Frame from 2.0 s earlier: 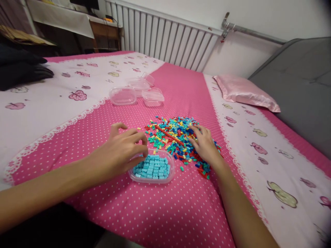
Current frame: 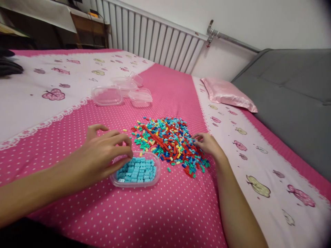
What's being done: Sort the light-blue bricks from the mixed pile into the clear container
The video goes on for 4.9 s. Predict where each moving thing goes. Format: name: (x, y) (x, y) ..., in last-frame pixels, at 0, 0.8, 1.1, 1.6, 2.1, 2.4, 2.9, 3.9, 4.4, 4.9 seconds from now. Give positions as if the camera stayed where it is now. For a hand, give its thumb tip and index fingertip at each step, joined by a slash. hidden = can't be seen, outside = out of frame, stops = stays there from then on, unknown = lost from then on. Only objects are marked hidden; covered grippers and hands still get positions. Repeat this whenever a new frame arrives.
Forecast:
light-blue brick: hidden (163, 144) (140, 165) (139, 167) hidden hidden hidden hidden hidden hidden
left hand: (129, 156)/(130, 160) (130, 153)/(135, 155) (138, 160)/(141, 161) (138, 167)/(139, 168) (141, 176)/(134, 181) (140, 176)/(131, 181) (140, 176)/(129, 183) (137, 161)/(135, 167) (138, 166)/(136, 171) (135, 162)/(137, 163)

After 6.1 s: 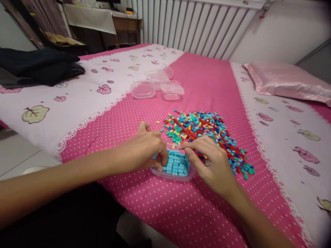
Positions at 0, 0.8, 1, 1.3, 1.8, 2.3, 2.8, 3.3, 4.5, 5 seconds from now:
light-blue brick: hidden hidden hidden (233, 133) (181, 153) (175, 158) (173, 156) hidden hidden hidden
left hand: (161, 165)/(161, 167) (166, 162)/(159, 163) (166, 158)/(161, 160) (166, 155)/(163, 157) (177, 150)/(175, 151) (172, 155)/(173, 158) (173, 156)/(172, 160) (173, 155)/(164, 160) (169, 144)/(165, 148) (167, 140)/(163, 146)
right hand: (184, 150)/(180, 152) (227, 136)/(227, 133) (222, 137)/(223, 133) (227, 132)/(229, 130) (182, 153)/(180, 158) (176, 159)/(177, 165) (208, 136)/(202, 142) (275, 114)/(254, 120) (223, 137)/(224, 133) unknown

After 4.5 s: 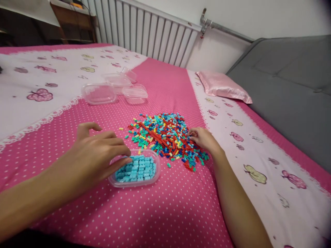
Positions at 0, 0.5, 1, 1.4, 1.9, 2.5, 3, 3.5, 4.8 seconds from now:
left hand: (130, 155)/(127, 160) (127, 151)/(126, 158) (126, 151)/(126, 156) (126, 151)/(126, 156) (123, 152)/(124, 156) (122, 148)/(121, 152) (122, 149)/(121, 152) (123, 149)/(121, 152) (143, 169)/(140, 170)

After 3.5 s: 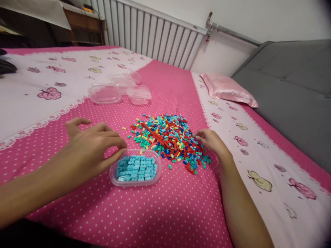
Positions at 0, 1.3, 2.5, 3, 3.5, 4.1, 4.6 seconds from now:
left hand: (125, 148)/(123, 151) (144, 169)/(141, 170) (143, 164)/(134, 171) (145, 163)/(146, 166) (143, 165)/(141, 165) (140, 168)/(140, 167) (143, 167)/(140, 168)

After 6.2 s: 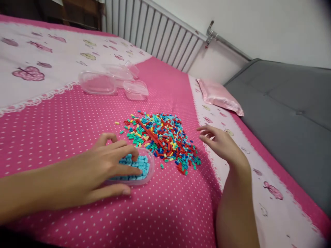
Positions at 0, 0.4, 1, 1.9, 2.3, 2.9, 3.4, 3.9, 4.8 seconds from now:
light-blue brick: hidden hidden (164, 160) (142, 178) hidden hidden hidden hidden hidden
light-blue brick: hidden hidden hidden hidden hidden hidden (193, 138) (133, 167) (132, 173)
left hand: (130, 186)/(146, 178) (132, 175)/(142, 167) (133, 169)/(138, 164) (131, 174)/(134, 177) (133, 183)/(145, 174) (133, 177)/(143, 168) (125, 158)/(134, 153) (124, 165)/(131, 162) (124, 167)/(130, 165)
right hand: (199, 136)/(196, 132) (184, 148)/(184, 145) (172, 158)/(166, 159) (151, 172)/(144, 184) (198, 134)/(196, 134) (186, 142)/(186, 139) (192, 141)/(192, 141) (138, 166)/(129, 170) (137, 168)/(129, 175)

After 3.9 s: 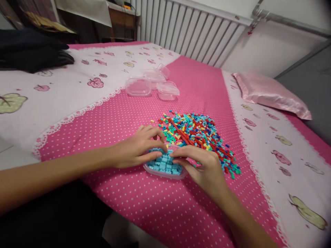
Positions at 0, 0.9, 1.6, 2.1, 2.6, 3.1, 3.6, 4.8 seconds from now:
light-blue brick: hidden hidden hidden hidden (220, 137) (174, 157) (160, 161) (174, 160)
left hand: (163, 156)/(167, 154) (163, 158)/(166, 157) (163, 170)/(171, 162) (163, 160)/(170, 154) (160, 153)/(162, 150) (177, 160)/(174, 157) (158, 161)/(159, 163) (174, 158)/(173, 158)
right hand: (175, 158)/(168, 161) (173, 161)/(167, 166) (237, 133)/(235, 134) (213, 140)/(214, 136) (218, 135)/(220, 136) (176, 158)/(175, 158) (178, 156)/(180, 156) (176, 154)/(178, 158)

